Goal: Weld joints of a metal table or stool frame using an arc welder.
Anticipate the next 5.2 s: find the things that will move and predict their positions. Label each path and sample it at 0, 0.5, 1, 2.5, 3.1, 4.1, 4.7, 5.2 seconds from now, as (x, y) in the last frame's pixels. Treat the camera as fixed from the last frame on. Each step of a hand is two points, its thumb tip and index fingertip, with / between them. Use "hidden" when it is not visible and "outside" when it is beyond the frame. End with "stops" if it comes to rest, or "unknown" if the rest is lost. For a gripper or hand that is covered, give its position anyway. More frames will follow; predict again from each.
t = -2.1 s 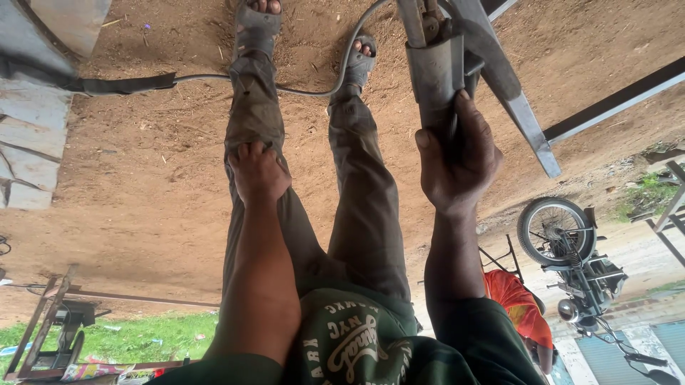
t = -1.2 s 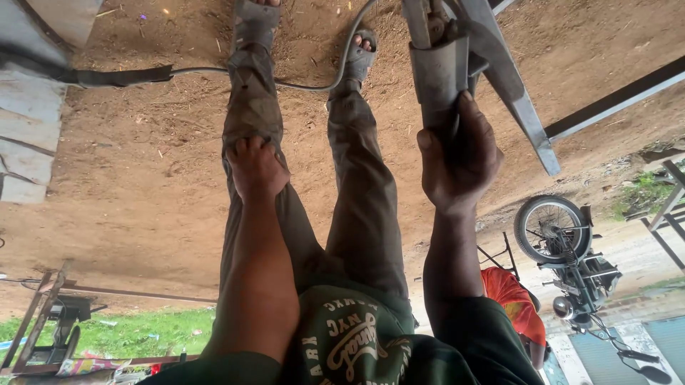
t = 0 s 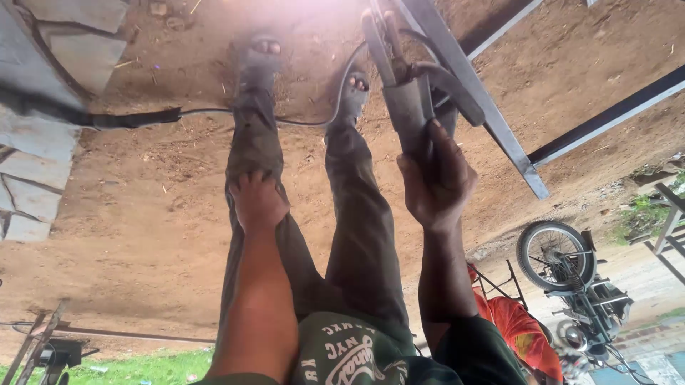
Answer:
right hand: (408, 157)/(436, 125) (413, 163)/(449, 132) (405, 158)/(435, 124) (409, 165)/(439, 132) (404, 161)/(437, 130) (406, 160)/(440, 128) (403, 153)/(430, 120) (403, 156)/(437, 127)

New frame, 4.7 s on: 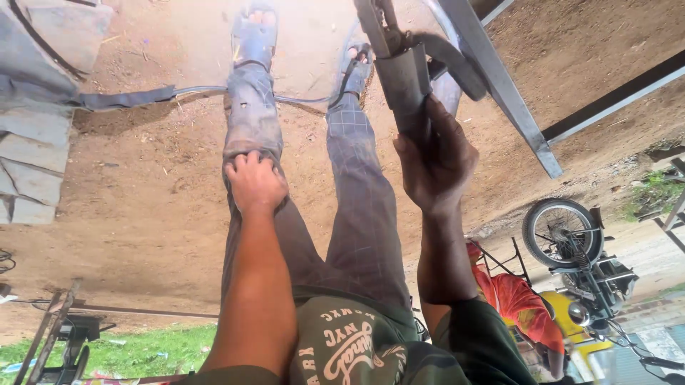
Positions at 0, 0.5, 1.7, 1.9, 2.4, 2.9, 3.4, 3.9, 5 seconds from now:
black welding electrode holder with rod and cable: (406, 82) (408, 86) (452, 73) (451, 69) (444, 60) (545, 100) (602, 191) (659, 122) (662, 101)
left hand: (275, 172)/(269, 167) (273, 174)/(267, 163) (266, 171)/(260, 163) (264, 173)/(258, 162) (261, 168)/(255, 164) (252, 157)/(244, 151) (314, 130)/(309, 109) (289, 142)/(280, 118) (292, 110)/(281, 96)
right hand: (404, 137)/(434, 100) (404, 140)/(441, 108) (448, 132)/(469, 89) (453, 127)/(469, 81) (446, 113)/(471, 67) (517, 167)/(534, 125) (553, 211)/(549, 191) (601, 154)/(640, 150) (612, 133)/(645, 133)

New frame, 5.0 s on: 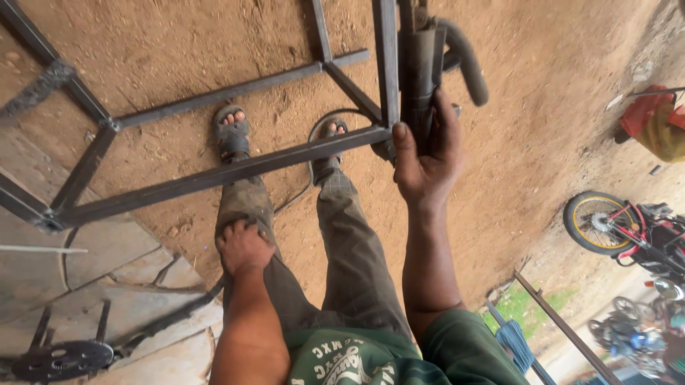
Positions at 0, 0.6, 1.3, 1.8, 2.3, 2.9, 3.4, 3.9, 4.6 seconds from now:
black welding electrode holder with rod and cable: (418, 64) (413, 55) (423, 65) (415, 59) (428, 74) (423, 48) (443, 52) (422, 61) (421, 44)
right hand: (403, 124)/(440, 91) (398, 117)/(432, 84) (407, 125)/(443, 93) (399, 120)/(434, 86) (412, 127)/(451, 92) (406, 117)/(444, 80) (419, 119)/(461, 83) (407, 117)/(447, 82) (403, 110)/(440, 74)

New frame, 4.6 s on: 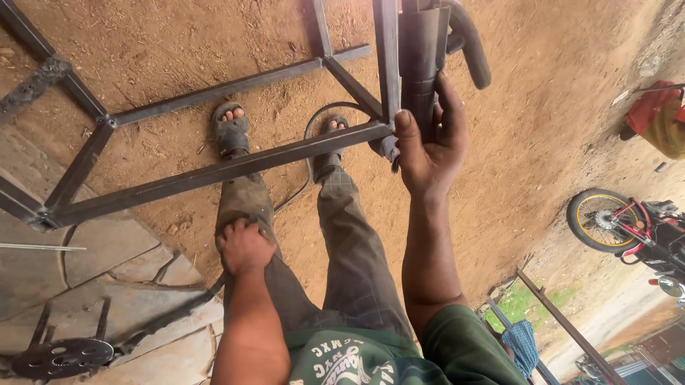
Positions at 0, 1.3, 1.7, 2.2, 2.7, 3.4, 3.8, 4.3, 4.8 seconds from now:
black welding electrode holder with rod and cable: (422, 45) (412, 36) (423, 50) (417, 52) (410, 27) (419, 54) (412, 30) (430, 44) (415, 35)
right hand: (403, 112)/(440, 76) (397, 102)/(432, 66) (405, 113)/(441, 79) (402, 105)/(441, 67) (395, 94)/(429, 56) (402, 106)/(438, 73) (397, 96)/(431, 57) (413, 101)/(452, 64) (403, 91)/(440, 53)

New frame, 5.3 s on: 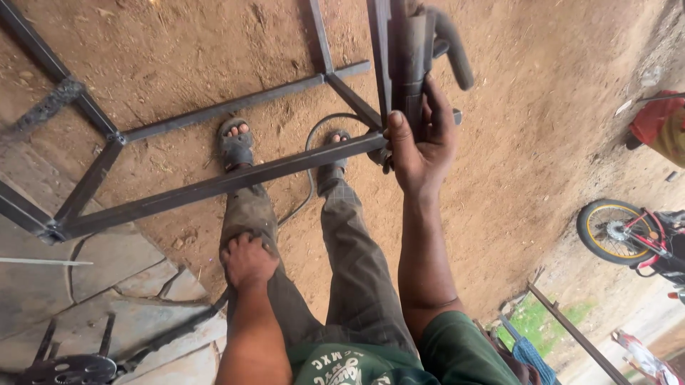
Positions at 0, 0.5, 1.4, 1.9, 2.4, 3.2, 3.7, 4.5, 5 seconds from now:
black welding electrode holder with rod and cable: (411, 49) (410, 71) (418, 70) (409, 58) (419, 47) (412, 56) (417, 49) (407, 58) (421, 57)
right hand: (397, 113)/(428, 79) (397, 120)/(432, 88) (403, 122)/(441, 88) (396, 112)/(431, 75) (402, 109)/(436, 74) (400, 109)/(435, 75) (400, 108)/(436, 75) (396, 110)/(430, 73) (406, 113)/(440, 75)

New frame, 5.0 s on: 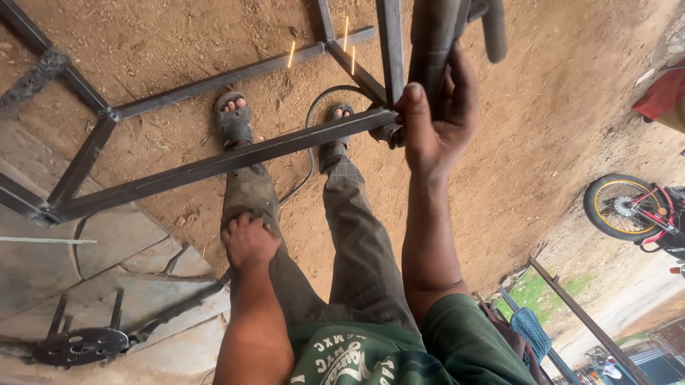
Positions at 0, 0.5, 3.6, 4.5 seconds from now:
black welding electrode holder with rod and cable: (436, 26) (431, 26) (439, 96) (301, 64)
left hand: (269, 229)/(260, 225) (271, 228)/(262, 223) outside (431, 267)/(423, 261)
right hand: (417, 89)/(456, 48) (414, 83)/(456, 41) (448, 149)/(442, 121) (338, 91)/(321, 68)

